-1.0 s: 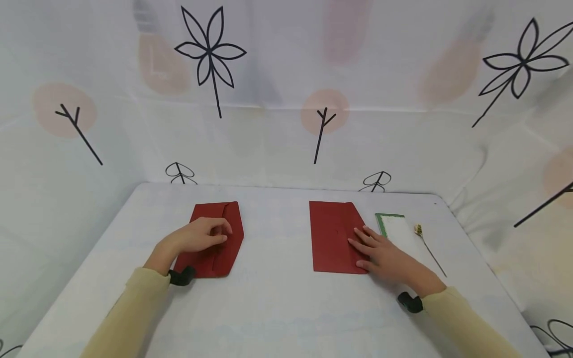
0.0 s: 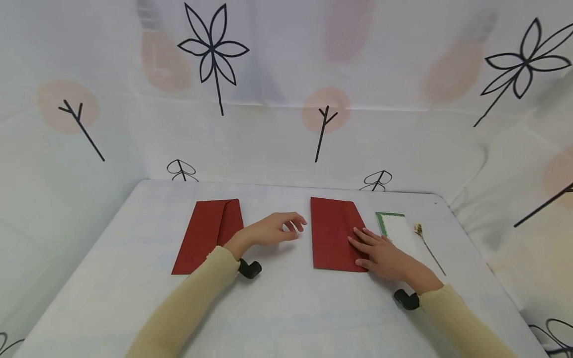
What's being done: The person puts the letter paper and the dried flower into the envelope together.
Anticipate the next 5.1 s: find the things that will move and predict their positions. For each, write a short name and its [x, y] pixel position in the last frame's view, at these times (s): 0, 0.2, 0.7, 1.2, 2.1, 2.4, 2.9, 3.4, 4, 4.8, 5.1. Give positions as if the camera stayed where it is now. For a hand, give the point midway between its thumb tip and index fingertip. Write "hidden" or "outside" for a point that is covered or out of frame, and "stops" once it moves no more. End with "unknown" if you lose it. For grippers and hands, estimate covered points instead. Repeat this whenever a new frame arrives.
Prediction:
left hand: [309, 231] [321, 232] [336, 234] [344, 229] [353, 236] stops
right hand: [362, 252] [361, 252] [361, 253] [362, 253] [360, 251] [363, 247] [381, 236] [408, 232] [415, 240] stops

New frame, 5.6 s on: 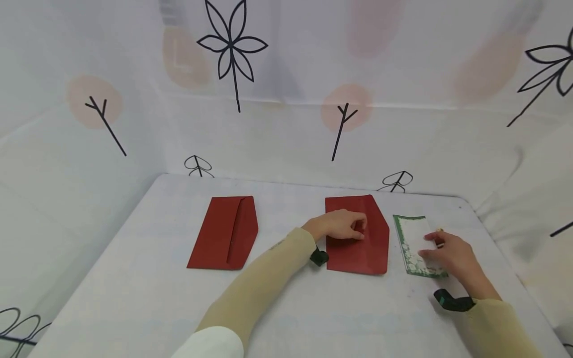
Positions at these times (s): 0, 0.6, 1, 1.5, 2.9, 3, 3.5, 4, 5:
green-bordered letter paper: [418, 246] [416, 246] [416, 241] [417, 233] [388, 235] [386, 236] [380, 237] [379, 237] [375, 235]
right hand: [435, 248] [441, 247] [441, 243] [443, 235] [413, 238] [412, 239] [400, 240] [399, 240] [389, 235]

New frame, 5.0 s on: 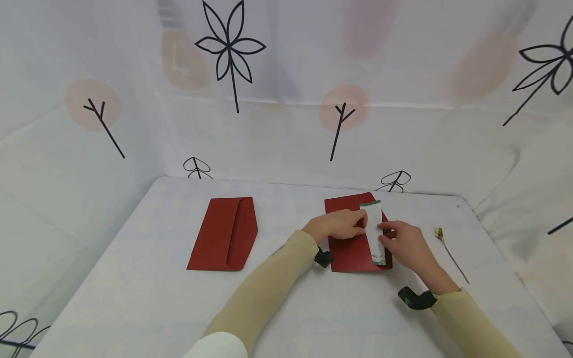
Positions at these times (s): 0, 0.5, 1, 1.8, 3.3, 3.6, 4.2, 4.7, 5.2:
right hand: [388, 234] [379, 236] [378, 235] [379, 233] [384, 238] [387, 240] [414, 241] [457, 238] [470, 251]

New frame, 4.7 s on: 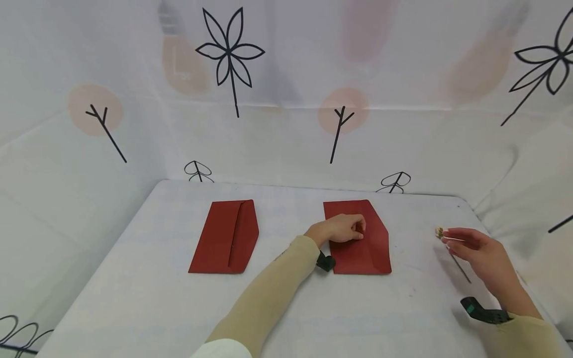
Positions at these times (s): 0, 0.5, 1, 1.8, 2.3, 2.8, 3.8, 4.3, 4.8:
dried flower: [451, 255] [451, 255] [451, 254] [445, 254] [443, 253] [443, 254] [441, 255] [439, 253] [433, 246]
right hand: [457, 238] [470, 250] [464, 256] [462, 260] [459, 260] unknown

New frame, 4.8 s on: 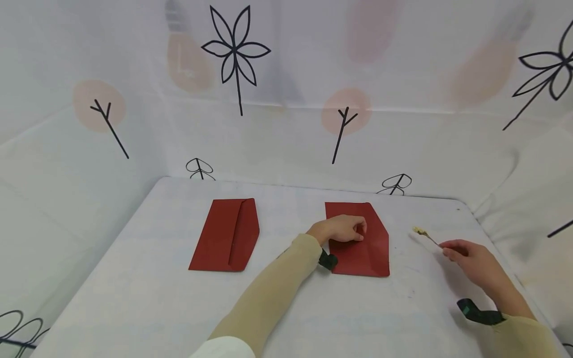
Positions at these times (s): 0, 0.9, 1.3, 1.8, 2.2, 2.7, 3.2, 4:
dried flower: [440, 247] [421, 237] [406, 232] [388, 232] [377, 236] [367, 235] hidden hidden
right hand: [453, 249] [430, 239] [414, 235] [395, 232] [386, 236] [375, 235] stops

